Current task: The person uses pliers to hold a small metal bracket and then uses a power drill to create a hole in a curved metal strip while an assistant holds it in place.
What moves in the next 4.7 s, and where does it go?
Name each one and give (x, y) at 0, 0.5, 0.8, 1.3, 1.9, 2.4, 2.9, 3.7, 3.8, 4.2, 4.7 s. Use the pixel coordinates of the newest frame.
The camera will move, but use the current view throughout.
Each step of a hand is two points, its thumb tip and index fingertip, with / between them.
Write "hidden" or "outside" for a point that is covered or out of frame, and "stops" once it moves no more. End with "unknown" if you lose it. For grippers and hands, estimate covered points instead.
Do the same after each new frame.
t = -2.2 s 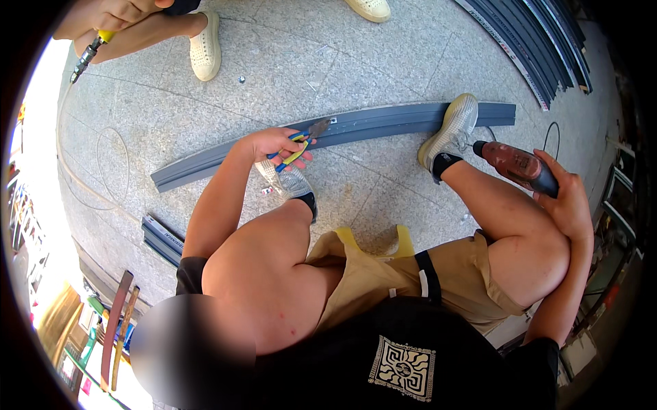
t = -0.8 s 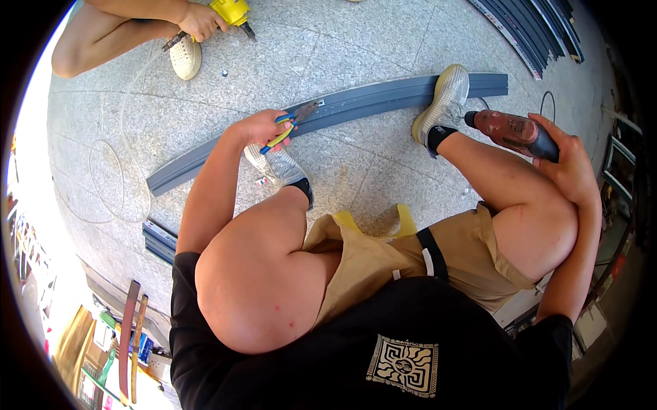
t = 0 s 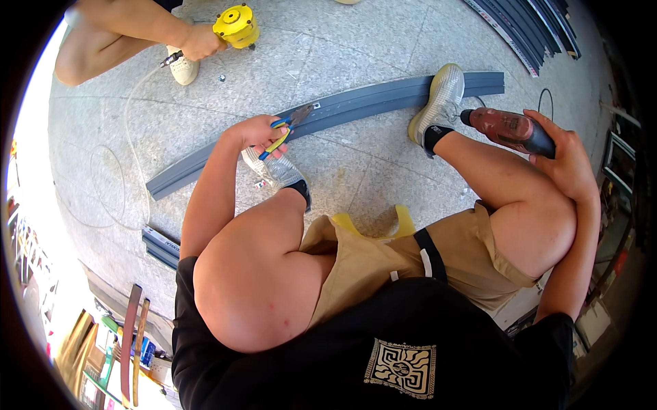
blue and yellow pliers: (288, 125) (254, 127) (228, 157) (163, 176) (169, 190) (168, 176) (188, 193) (363, 197) (384, 221) (433, 267) (462, 291)
red corded power drill: (509, 129) (531, 115) (553, 134) (484, 206) (470, 210) (467, 211) (471, 210) hidden hidden hidden hidden
left hand: (285, 128)/(285, 133) (255, 137)/(260, 136) (212, 189)/(215, 189) (156, 187)/(157, 188) (168, 200)/(167, 205) (167, 187)/(168, 190) (204, 191)/(202, 191) (365, 252)/(364, 191) (393, 269)/(397, 220) (432, 335)/(433, 243) (444, 363)/(454, 271)
right hand: (540, 159)/(528, 111) (552, 153)/(561, 114) (547, 166)/(547, 153) (485, 221)/(481, 213) (471, 222)/(465, 215) (469, 224)/(474, 227) (452, 196)/(454, 196) unknown

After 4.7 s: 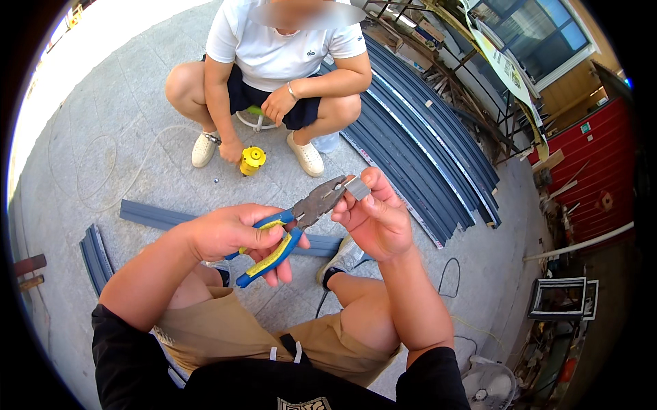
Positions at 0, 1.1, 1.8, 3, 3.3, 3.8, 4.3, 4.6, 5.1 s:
blue and yellow pliers: (294, 220) (289, 243) (289, 244) (292, 245) (291, 243) (288, 226) (289, 225) (303, 202) (288, 198)
small metal bracket: (357, 188) (349, 205) (355, 206) (354, 207) (354, 206) (344, 186) (341, 188) (350, 173) (335, 181)
left hand: (285, 230)/(298, 243) (277, 249)/(294, 266) (277, 252)/(298, 268) (280, 253)/(302, 268) (279, 253)/(305, 267) (274, 237)/(293, 256) (276, 228)/(286, 249) (292, 226)/(295, 213) (282, 221)/(277, 198)
right hand: (369, 195)/(366, 182) (365, 206)/(356, 195) (372, 207)/(364, 197) (370, 208)/(363, 196) (369, 207)/(363, 195) (354, 201)/(320, 182) (303, 223)/(277, 207) (311, 201)/(294, 193) (355, 187)/(321, 179)

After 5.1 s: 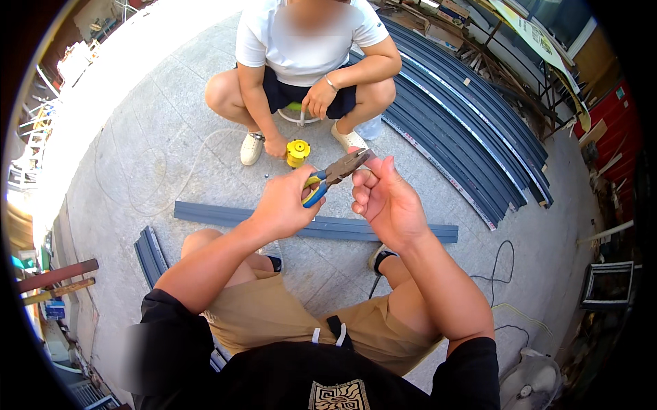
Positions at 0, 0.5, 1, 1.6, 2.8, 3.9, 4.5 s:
blue and yellow pliers: (326, 177) (314, 186) (311, 194) (310, 196) (300, 200) (282, 216) (250, 212)
red corded power drill: hidden hidden hidden hidden hidden (434, 333) (450, 320)
small metal bracket: (368, 155) (361, 181) (353, 188) (352, 190) (331, 196) (311, 215) (282, 206)
left hand: (322, 200)/(317, 179) (295, 184)/(288, 175) (288, 192)/(286, 184) (279, 197)/(284, 187) (270, 199)/(277, 192) (262, 217)/(266, 207) (221, 221)/(226, 210)
right hand: (383, 156)/(352, 154) (368, 175)/(350, 175) (360, 185)/(343, 185) (358, 187)/(342, 188) (431, 332)/(428, 331) (412, 342)/(409, 343) (442, 341)/(443, 331)

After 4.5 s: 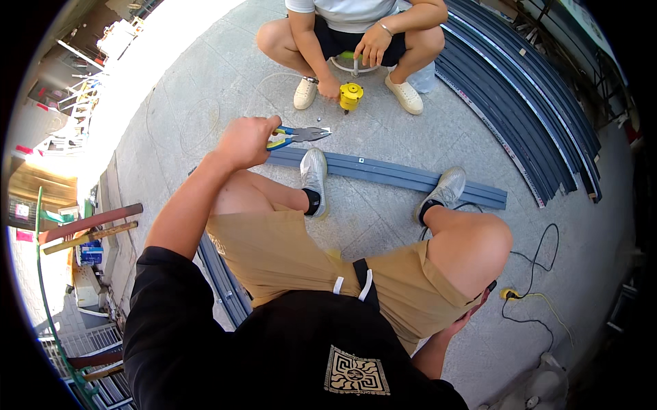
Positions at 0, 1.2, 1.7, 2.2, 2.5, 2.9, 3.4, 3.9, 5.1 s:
blue and yellow pliers: (294, 134) (335, 166) (343, 173) (339, 170) stops
red corded power drill: (487, 292) (552, 126) (518, 112) (510, 116) (501, 117) (487, 138) (487, 151) (488, 148) (486, 132)
small metal bracket: (326, 130) (354, 168) (360, 174) stops
left hand: (263, 141)/(269, 131) (317, 164)/(322, 159) (324, 171)/(331, 165) (322, 166)/(330, 161) stops
right hand: (473, 314)/(477, 302) (547, 171)/(534, 137) (515, 145)/(506, 128) (506, 149)/(495, 138) (497, 145)/(489, 135) (488, 143)/(482, 132) (493, 144)/(478, 133) (492, 143)/(478, 135) (486, 143)/(471, 140)

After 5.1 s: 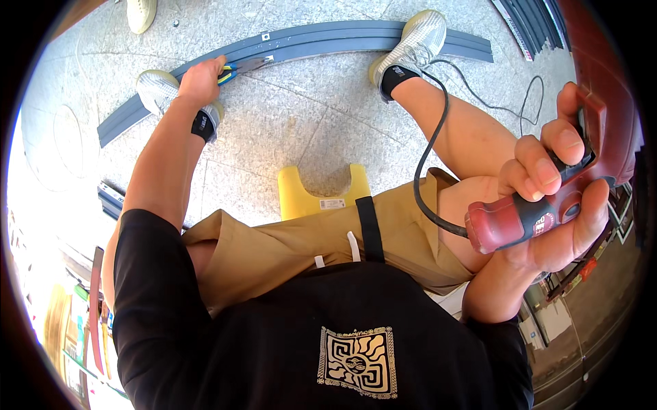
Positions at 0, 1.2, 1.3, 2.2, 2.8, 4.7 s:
red corded power drill: (604, 138) (562, 171) (564, 169) (574, 134) (570, 110) (283, 23)
right hand: (603, 195)/(547, 82) (590, 182)/(549, 94) (592, 183)/(551, 95) (576, 155)/(546, 84) (574, 138)/(531, 64) (321, 32)/(325, 22)

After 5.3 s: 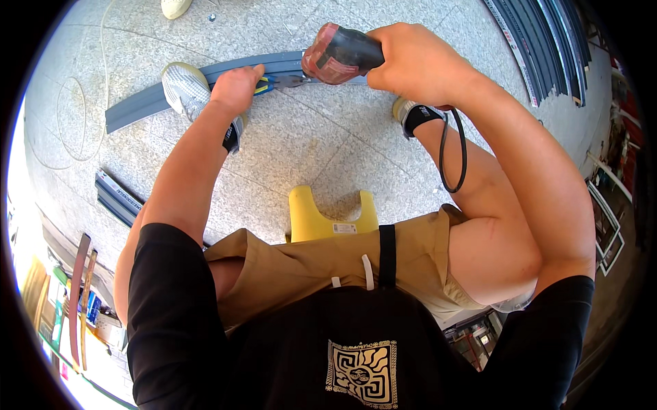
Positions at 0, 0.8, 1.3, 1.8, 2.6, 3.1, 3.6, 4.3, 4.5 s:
blue and yellow pliers: (273, 82) (275, 81) (271, 85) (252, 92) (267, 90) (269, 83) (273, 86) stops
red corded power drill: (339, 54) (318, 57) (321, 55) stops
left hand: (245, 85)/(254, 75) (247, 83)/(255, 73) (254, 82)/(270, 61) (237, 98)/(246, 83) (241, 101)/(252, 85) (246, 96)/(254, 87) (254, 93)/(261, 83) (256, 88)/(264, 75) (255, 88)/(264, 72)
right hand: (379, 75)/(383, 64) (361, 70)/(370, 61) (368, 61)/(367, 51) (370, 64)/(368, 50) (366, 59)/(367, 53) (364, 65)/(369, 49) (366, 59)/(367, 52) stops

